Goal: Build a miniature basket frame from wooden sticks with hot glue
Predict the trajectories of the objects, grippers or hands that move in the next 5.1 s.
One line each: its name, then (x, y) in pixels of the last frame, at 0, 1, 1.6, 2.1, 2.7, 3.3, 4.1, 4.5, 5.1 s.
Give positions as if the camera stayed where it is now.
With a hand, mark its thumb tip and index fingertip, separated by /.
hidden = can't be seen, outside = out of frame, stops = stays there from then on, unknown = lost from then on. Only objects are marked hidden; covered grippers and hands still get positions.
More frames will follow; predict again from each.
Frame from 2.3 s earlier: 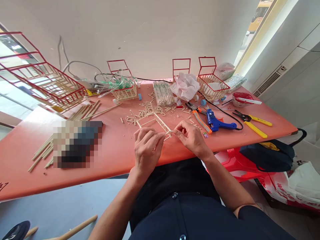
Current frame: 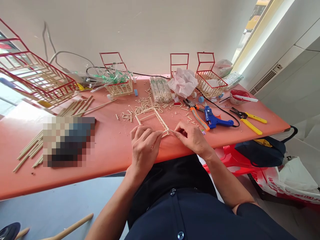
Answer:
right hand: (169, 131)/(176, 136) (172, 128)/(171, 132) (172, 126)/(172, 130) (177, 126)/(178, 132) (174, 137)/(169, 128) (171, 136)/(168, 128) (168, 135)/(166, 131) (167, 135)/(164, 132) (168, 131)/(162, 126)

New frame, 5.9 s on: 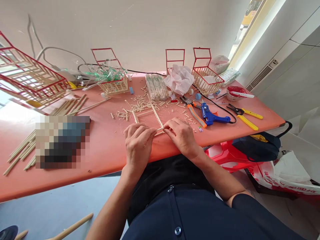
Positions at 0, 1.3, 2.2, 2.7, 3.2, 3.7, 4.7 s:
small unpainted wooden basket frame: (147, 119) (152, 126) (151, 124) (157, 122) (160, 125) (157, 123) (142, 113)
left hand: (155, 129)/(156, 133) (141, 125)/(145, 121) (141, 114)/(137, 117) (147, 113)/(141, 119) (151, 115)/(147, 119) (146, 115)/(142, 119) (130, 109)/(127, 112)
right hand: (162, 128)/(163, 130) (159, 117)/(164, 122) (152, 113)/(154, 112) (155, 114)/(157, 113) (153, 115)/(155, 116) (160, 107)/(159, 108) (156, 111)/(156, 107)

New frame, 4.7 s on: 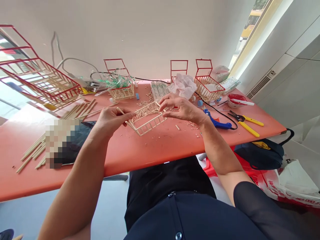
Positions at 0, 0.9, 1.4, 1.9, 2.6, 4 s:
left hand: (136, 114)/(133, 116) (129, 113)/(127, 114) (134, 114)/(132, 116) (136, 114)/(134, 116) (135, 114)/(133, 116) (139, 116)/(137, 118)
right hand: (160, 116)/(160, 112) (161, 109)/(161, 107) (161, 109)/(163, 104) (165, 107)/(163, 107) (162, 106)/(163, 103) (165, 107)/(166, 105)

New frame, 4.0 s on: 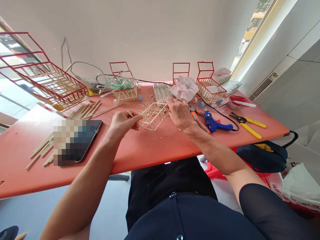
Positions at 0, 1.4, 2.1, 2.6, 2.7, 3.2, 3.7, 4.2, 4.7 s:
small unpainted wooden basket frame: (153, 115) (130, 100) (145, 107) (153, 110) (154, 111) (155, 115) (138, 99) (141, 100) (154, 103)
left hand: (142, 117)/(139, 119) (116, 108)/(115, 108) (134, 110)/(131, 111) (140, 113)/(138, 115) (141, 113)/(138, 116) (143, 117)/(140, 119) (123, 109)/(121, 108) (131, 107)/(128, 109) (138, 104)/(139, 111)
right hand: (166, 108)/(167, 107) (181, 100)/(181, 103) (166, 99)/(166, 100) (168, 97)/(165, 99) (171, 94)/(166, 99) (166, 97)/(167, 104) (180, 88)/(180, 99) (159, 100)/(158, 107) (155, 103)/(161, 107)

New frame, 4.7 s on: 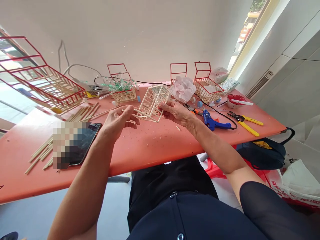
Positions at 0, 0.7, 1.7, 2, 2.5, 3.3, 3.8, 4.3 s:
small unpainted wooden basket frame: (153, 103) (149, 114) (162, 128) (162, 128) (161, 128) (160, 129) (162, 120) (162, 120)
short wooden stick: hidden hidden hidden hidden hidden (130, 104) (134, 116) (149, 126)
left hand: (136, 105)/(138, 112) (139, 109)/(138, 110) (142, 120)/(144, 120) (133, 113)/(136, 113) (133, 113)/(137, 113) (129, 108)/(129, 108) (133, 114)/(131, 113) (149, 126)/(149, 127)
right hand: (153, 103)/(159, 108) (156, 106)/(155, 113) (168, 112)/(170, 118) (169, 108)/(170, 114) (166, 111)/(163, 112) (165, 113)/(166, 116) (173, 109)/(171, 110) (173, 109)/(172, 111)

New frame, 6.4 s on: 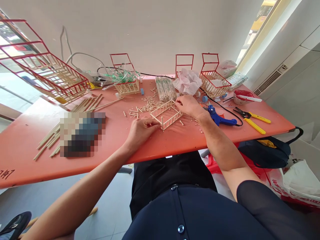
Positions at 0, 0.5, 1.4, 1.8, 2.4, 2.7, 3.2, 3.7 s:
blue hot glue gun: (218, 118) (218, 118) (218, 118) (218, 118) (218, 118) (218, 118) (216, 118) (210, 74)
short wooden stick: (161, 123) (161, 124) (159, 120) (145, 111) (140, 80) (134, 80) (140, 84) (139, 82)
left hand: (158, 126)/(160, 127) (159, 125)/(161, 127) (156, 122)/(157, 125) (145, 112)/(145, 114) (142, 78)/(138, 86) (135, 82)/(130, 89) (146, 88)/(139, 92) (150, 90)/(145, 93)
right hand: (177, 103)/(176, 106) (177, 103)/(176, 106) (176, 103)/(175, 106) (176, 101)/(177, 104) (199, 88)/(195, 91) (225, 113)/(223, 114) (225, 122)/(220, 114) (199, 85)/(195, 84)

